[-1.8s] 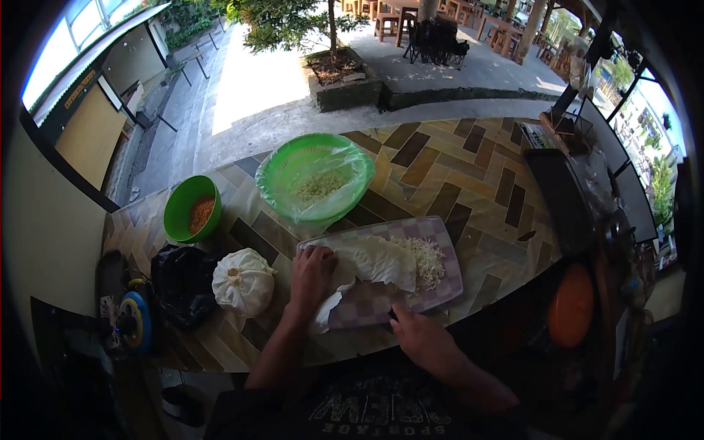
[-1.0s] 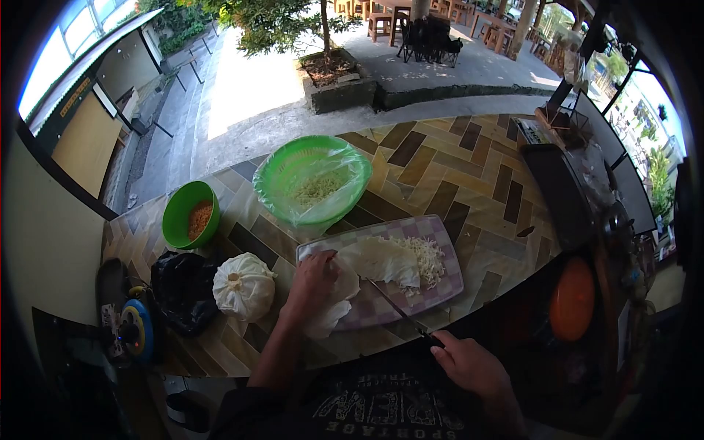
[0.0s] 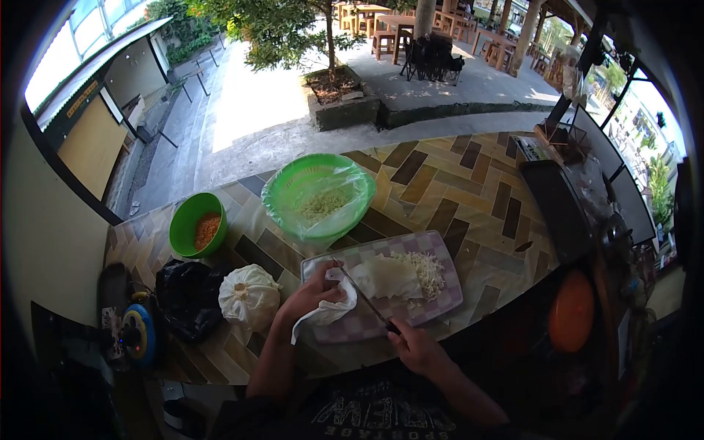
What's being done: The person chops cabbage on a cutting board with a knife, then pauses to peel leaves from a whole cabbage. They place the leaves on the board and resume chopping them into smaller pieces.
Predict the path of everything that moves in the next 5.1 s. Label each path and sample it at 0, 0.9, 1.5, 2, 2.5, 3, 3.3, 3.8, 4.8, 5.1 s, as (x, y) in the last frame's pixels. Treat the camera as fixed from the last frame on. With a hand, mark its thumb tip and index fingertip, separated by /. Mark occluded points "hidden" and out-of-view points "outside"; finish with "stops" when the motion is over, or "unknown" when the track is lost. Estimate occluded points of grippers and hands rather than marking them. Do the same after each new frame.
kitchen knife with black handle: (371, 305) (368, 295) (373, 280) (328, 267) (338, 245) (354, 260) (366, 261) (400, 259) (419, 295) (404, 283)
pale cabbage leaf half: (386, 276) (389, 283) (387, 289) (384, 282) (337, 277) (349, 277) stops
pale cabbage leaf half: (333, 301) (345, 312) (350, 322) (333, 325) (324, 321) (341, 315) (350, 322) (364, 309) (396, 328) (383, 313)
white cabbage leaf rib: (311, 316) (315, 322) (319, 331) (307, 327) (302, 345) (330, 301) (327, 321) (340, 310) (373, 328) (363, 310)
left hand: (344, 295)/(340, 266) (356, 302)/(354, 268) (364, 311)/(361, 272) (350, 316)/(349, 268) (328, 308)/(331, 275) (334, 300)/(331, 295) (336, 320)/(332, 317) (361, 314)/(355, 290) (376, 336)/(371, 319) (364, 323)/(358, 309)
right hand: (390, 336)/(390, 320) (390, 337)/(390, 319) (378, 332)/(386, 307) (356, 326)/(354, 294) (352, 289)/(356, 265) (362, 310)/(359, 295) (369, 316)/(367, 299) (382, 320)/(392, 293) (426, 349)/(424, 315) (410, 336)/(410, 307)

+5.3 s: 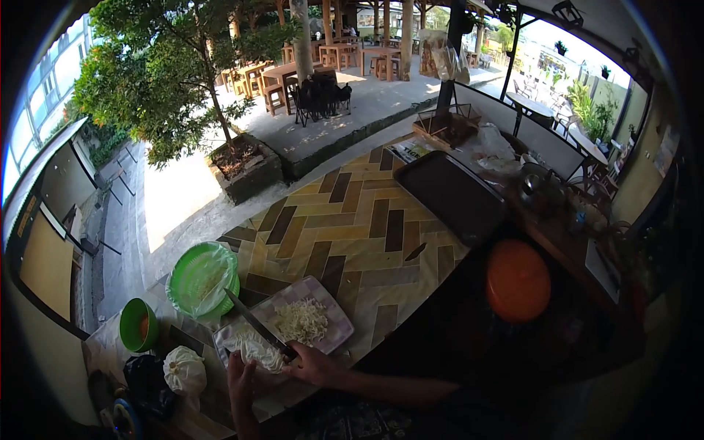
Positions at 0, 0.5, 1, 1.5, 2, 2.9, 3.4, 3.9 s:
kitchen knife with black handle: (262, 328) (264, 324) (268, 321) (259, 331) (230, 310) (199, 241) (268, 347) (267, 359)
pale cabbage leaf half: (240, 333) (240, 333) (240, 333) (240, 333) (245, 343) (205, 286) stops
pale cabbage leaf half: (262, 352) (250, 354) (257, 359) (238, 374) (248, 376) (247, 375) (249, 360) (256, 353)
white cabbage leaf rib: (242, 352) (235, 357) (234, 361) (222, 372) (229, 369) (228, 363) (233, 349) (237, 345)
left hand: (253, 362)/(248, 351) (243, 373)/(241, 363) (249, 368)/(243, 363) (230, 378)/(229, 372) (235, 374)/(235, 368) (236, 370)/(237, 363) (244, 360)/(235, 349) (247, 352)/(238, 342)
right hand: (282, 369)/(283, 347) (277, 362)/(281, 344) (286, 352)/(288, 341) (281, 360)/(281, 346) (257, 338)/(254, 325) (211, 275)/(220, 270) (286, 369)/(296, 371) (277, 375)/(292, 373)

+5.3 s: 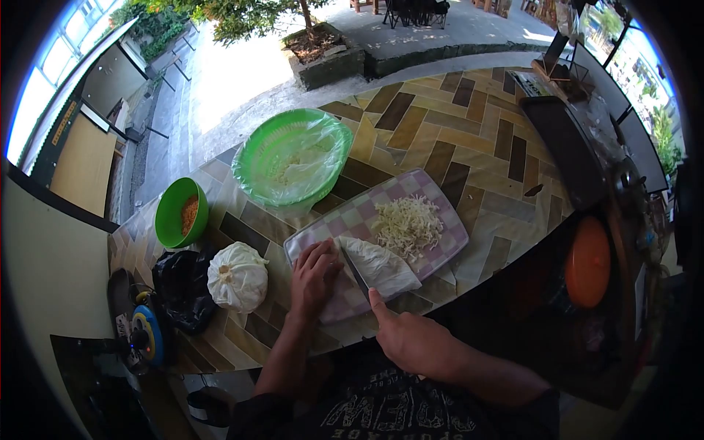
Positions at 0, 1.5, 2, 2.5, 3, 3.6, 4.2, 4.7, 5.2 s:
kitchen knife with black handle: (361, 283) (461, 300) (497, 255) (444, 252) (393, 264) (401, 263) (396, 262) (393, 255) (388, 252)
pale cabbage leaf half: (380, 267) (391, 271) (346, 197) (297, 160) stops
white cabbage leaf rib: (333, 246) hidden (332, 278) (331, 263) (356, 263) (373, 269) (367, 247) (374, 237) (374, 237)
left hand: (339, 267)/(333, 255) (371, 274)/(379, 244) (324, 221)/(316, 194) (348, 281)/(350, 260) (358, 273)/(357, 262) (361, 293)/(372, 270) (361, 270)/(368, 250) (369, 258)/(370, 247) (367, 259)/(370, 248)
right hand: (381, 336)/(383, 292) (502, 337)/(490, 298) (522, 300)/(517, 262) (468, 300)/(469, 276) (414, 298)/(420, 284) (420, 298)/(426, 284) (418, 297)/(421, 284) (412, 287)/(425, 285) (405, 282)/(416, 281)

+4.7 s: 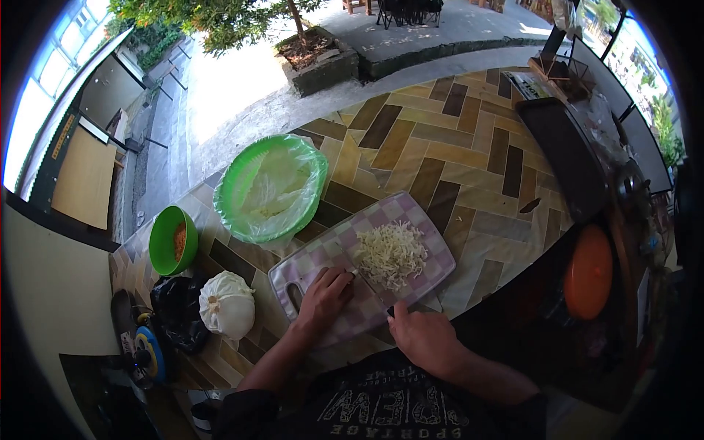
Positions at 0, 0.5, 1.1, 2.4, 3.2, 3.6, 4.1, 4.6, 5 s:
kitchen knife with black handle: (372, 289) (368, 284) (361, 277) (357, 275) (360, 282) (356, 282) (356, 286) (355, 285) (350, 279)
right hand: (391, 322)/(405, 318) (384, 315)/(396, 313) (387, 316)/(394, 311) (373, 313)/(386, 309) (378, 324)/(387, 320) (372, 323)/(384, 320) (371, 326)/(384, 324) (371, 327)/(382, 324) (368, 316)/(376, 314)

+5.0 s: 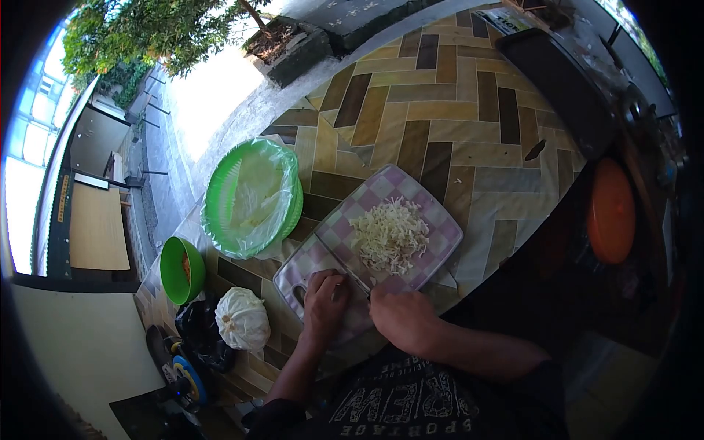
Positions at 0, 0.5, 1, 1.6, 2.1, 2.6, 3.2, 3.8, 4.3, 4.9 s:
kitchen knife with black handle: (350, 272) (356, 282) (355, 282) (353, 283) (356, 287) (350, 279) (349, 284) (350, 290) (346, 286) (347, 294)
right hand: (375, 307)/(385, 304) (386, 323)/(394, 317) (382, 320)/(393, 314) (384, 323)/(393, 317) (379, 323)/(394, 318) (372, 319)/(386, 312) (373, 320)/(387, 314) (372, 330)/(386, 322) (372, 321)/(385, 318) (368, 333)/(384, 327)

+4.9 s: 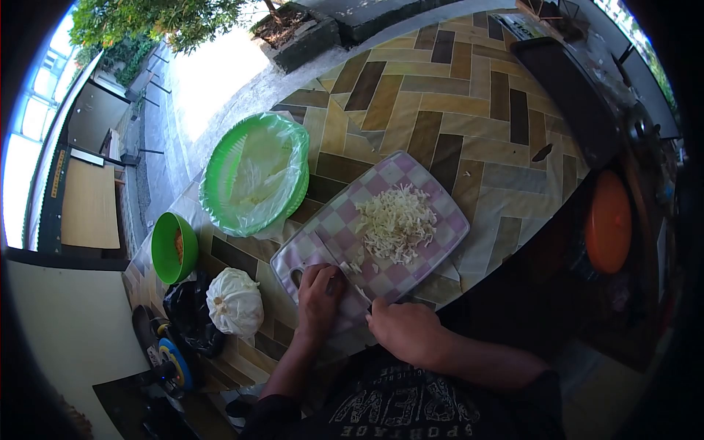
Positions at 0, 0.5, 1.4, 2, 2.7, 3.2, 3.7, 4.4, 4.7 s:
kitchen knife with black handle: (350, 280) (345, 271) (347, 280) (341, 270) (362, 266) (368, 252) (370, 281) (372, 260) (356, 256)
white cabbage leaf rib: hidden hidden hidden hidden (336, 273) (333, 280) (291, 292) (345, 275) (343, 288)
left hand: (339, 279)/(336, 270) (338, 280)/(336, 271) (337, 282)/(333, 273) (336, 282)/(333, 274) (338, 280)/(334, 273) (337, 288)/(331, 276) (298, 295)/(289, 286) (350, 283)/(342, 270) (370, 295)/(365, 269)
right hand: (369, 322)/(386, 316) (366, 309)/(381, 305) (366, 324)/(381, 316) (361, 304)/(375, 298) (388, 305)/(405, 300) (396, 293)/(410, 284) (402, 309)/(412, 297) (400, 293)/(407, 278) (404, 297)/(410, 276)

